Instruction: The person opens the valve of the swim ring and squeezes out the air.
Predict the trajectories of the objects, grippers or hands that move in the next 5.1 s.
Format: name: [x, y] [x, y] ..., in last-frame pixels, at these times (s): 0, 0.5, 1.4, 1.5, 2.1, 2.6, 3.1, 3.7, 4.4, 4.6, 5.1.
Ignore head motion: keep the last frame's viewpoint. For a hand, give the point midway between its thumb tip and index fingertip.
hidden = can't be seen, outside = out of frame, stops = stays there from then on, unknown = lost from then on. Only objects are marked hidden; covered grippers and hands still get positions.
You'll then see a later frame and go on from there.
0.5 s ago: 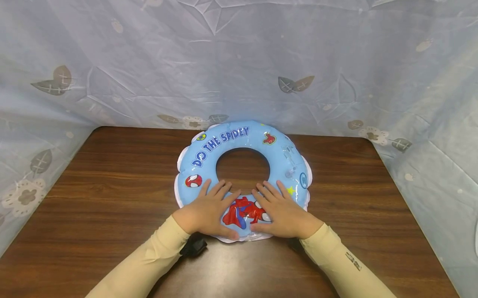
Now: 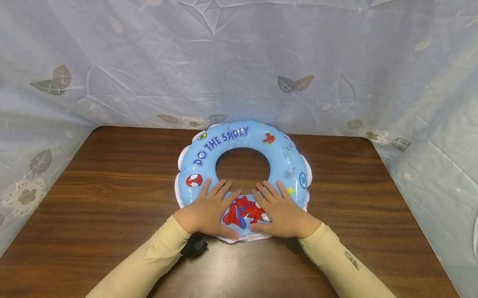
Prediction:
left hand: [238, 213] [238, 213] [239, 212] [239, 212] [239, 203] [225, 194] [226, 197] [226, 199] [224, 214] [231, 219] [247, 228]

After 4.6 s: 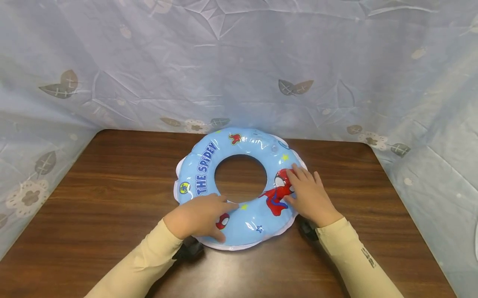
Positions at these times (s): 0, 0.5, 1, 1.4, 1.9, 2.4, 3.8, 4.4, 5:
left hand: [231, 222] [247, 232] [230, 218] [233, 215] [243, 217] [240, 213] [239, 207] [223, 188] [224, 190]
right hand: [285, 185] [295, 180] [266, 205] [269, 204] [278, 192] [260, 206] [256, 215] stops

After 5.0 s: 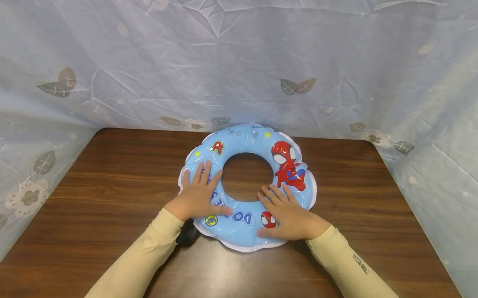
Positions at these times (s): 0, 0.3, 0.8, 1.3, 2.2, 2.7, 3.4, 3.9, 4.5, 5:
right hand: [257, 212] [257, 212] [257, 212] [255, 207] [246, 219] [246, 218] [259, 200] unknown

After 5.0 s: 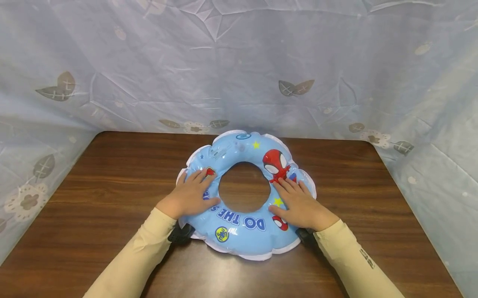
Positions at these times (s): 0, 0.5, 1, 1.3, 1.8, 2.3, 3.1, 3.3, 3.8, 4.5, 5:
left hand: [216, 186] [216, 183] [245, 223] [246, 229] [246, 230] [246, 230] [235, 215] [235, 215] [236, 215] [235, 214] [242, 220]
right hand: [272, 195] [272, 195] [254, 217] [252, 224] unknown

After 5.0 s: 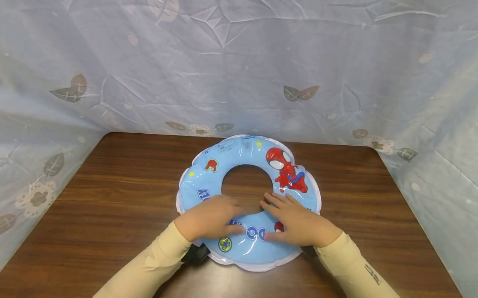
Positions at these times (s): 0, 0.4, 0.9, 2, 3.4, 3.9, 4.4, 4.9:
left hand: [245, 221] [245, 222] [240, 220] [222, 220] [230, 221] [235, 235] [214, 223] [205, 213]
right hand: [261, 219] [261, 222] [263, 221] [273, 228] [271, 228] [262, 232] [275, 225] [283, 220]

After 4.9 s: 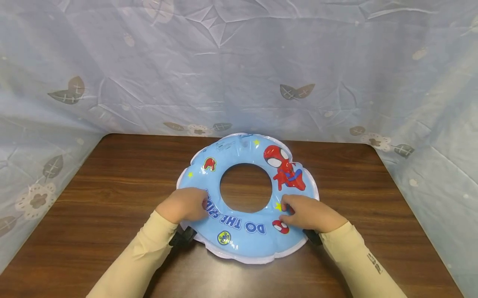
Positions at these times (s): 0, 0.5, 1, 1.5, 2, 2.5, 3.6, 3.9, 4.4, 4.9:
left hand: [204, 212] [206, 218] [229, 234] [227, 240] [212, 219] [205, 217] [245, 162] [239, 164] unknown
right hand: [282, 218] [285, 217] [270, 232] [260, 238] [278, 226] [288, 216] [254, 160] [256, 166] [265, 171] [279, 177]

